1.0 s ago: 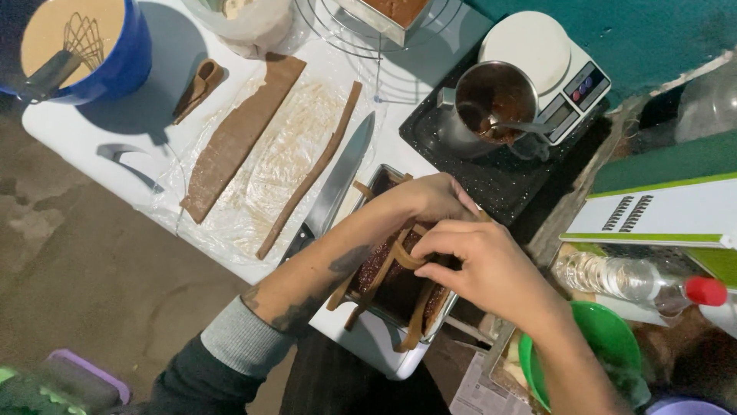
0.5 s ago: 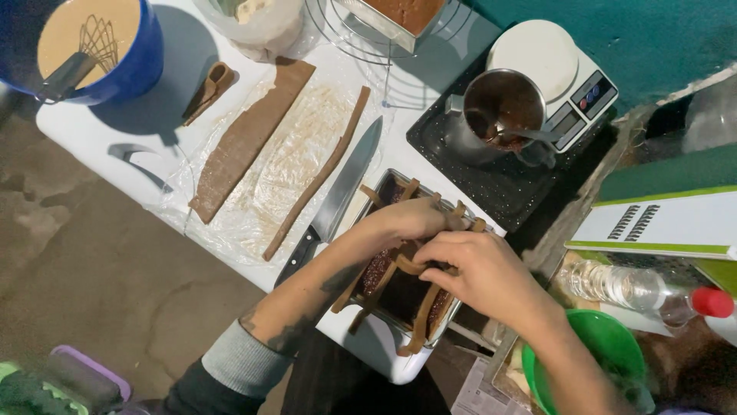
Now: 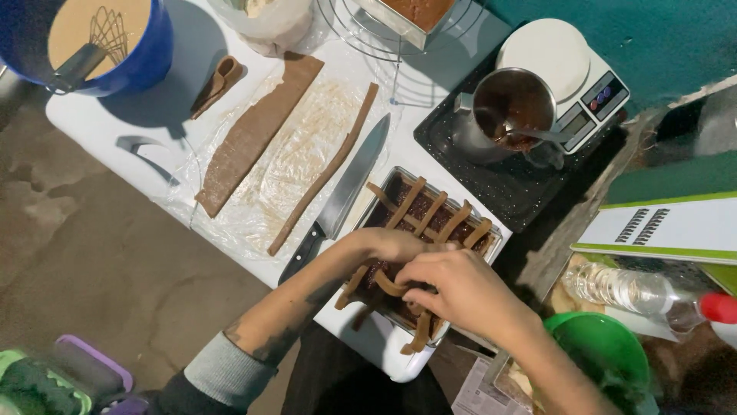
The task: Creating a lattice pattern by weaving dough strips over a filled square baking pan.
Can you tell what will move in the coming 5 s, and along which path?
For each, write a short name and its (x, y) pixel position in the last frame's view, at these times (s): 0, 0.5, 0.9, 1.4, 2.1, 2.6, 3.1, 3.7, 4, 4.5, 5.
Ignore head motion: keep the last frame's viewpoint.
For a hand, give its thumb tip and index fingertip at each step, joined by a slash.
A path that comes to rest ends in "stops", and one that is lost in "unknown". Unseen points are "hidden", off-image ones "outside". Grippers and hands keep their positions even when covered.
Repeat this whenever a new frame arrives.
short folded brown dough strip: (389, 286) (382, 290) (377, 292) (382, 292) (383, 275) (382, 270) (376, 266) (378, 255) stops
long brown dough strip: (450, 228) (447, 231) (443, 234) (443, 242) (417, 303) (420, 305) (415, 306) (418, 300) stops
left hand: (449, 250)/(439, 269) (442, 249)/(437, 267) (426, 270)/(424, 277) (382, 229)/(376, 236) (387, 337)/(391, 320) (400, 333)/(397, 337) (386, 352)/(391, 355) (396, 344)/(377, 320) (410, 337)/(400, 344) (398, 353)/(405, 358) (391, 357)/(400, 363)
right hand: (406, 300)/(402, 282) (398, 306)/(395, 288) (394, 306)/(389, 290) (394, 307)/(392, 289) (395, 292)/(392, 272) (393, 288)/(392, 266) (386, 286)/(387, 263) (391, 274)/(390, 253) (393, 275)/(393, 254) (393, 273)/(392, 252) (388, 274)/(387, 253)

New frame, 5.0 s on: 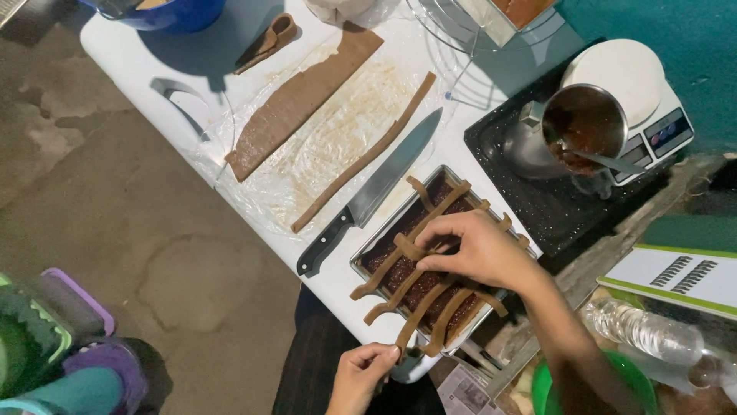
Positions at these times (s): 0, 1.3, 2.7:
short folded brown dough strip: (409, 247) (437, 234) (420, 220)
left hand: (394, 350)/(400, 357) (381, 344)/(384, 339) (418, 226)/(409, 200)
right hand: (420, 268)/(420, 246) (446, 257)/(446, 233) (432, 255)/(434, 224)

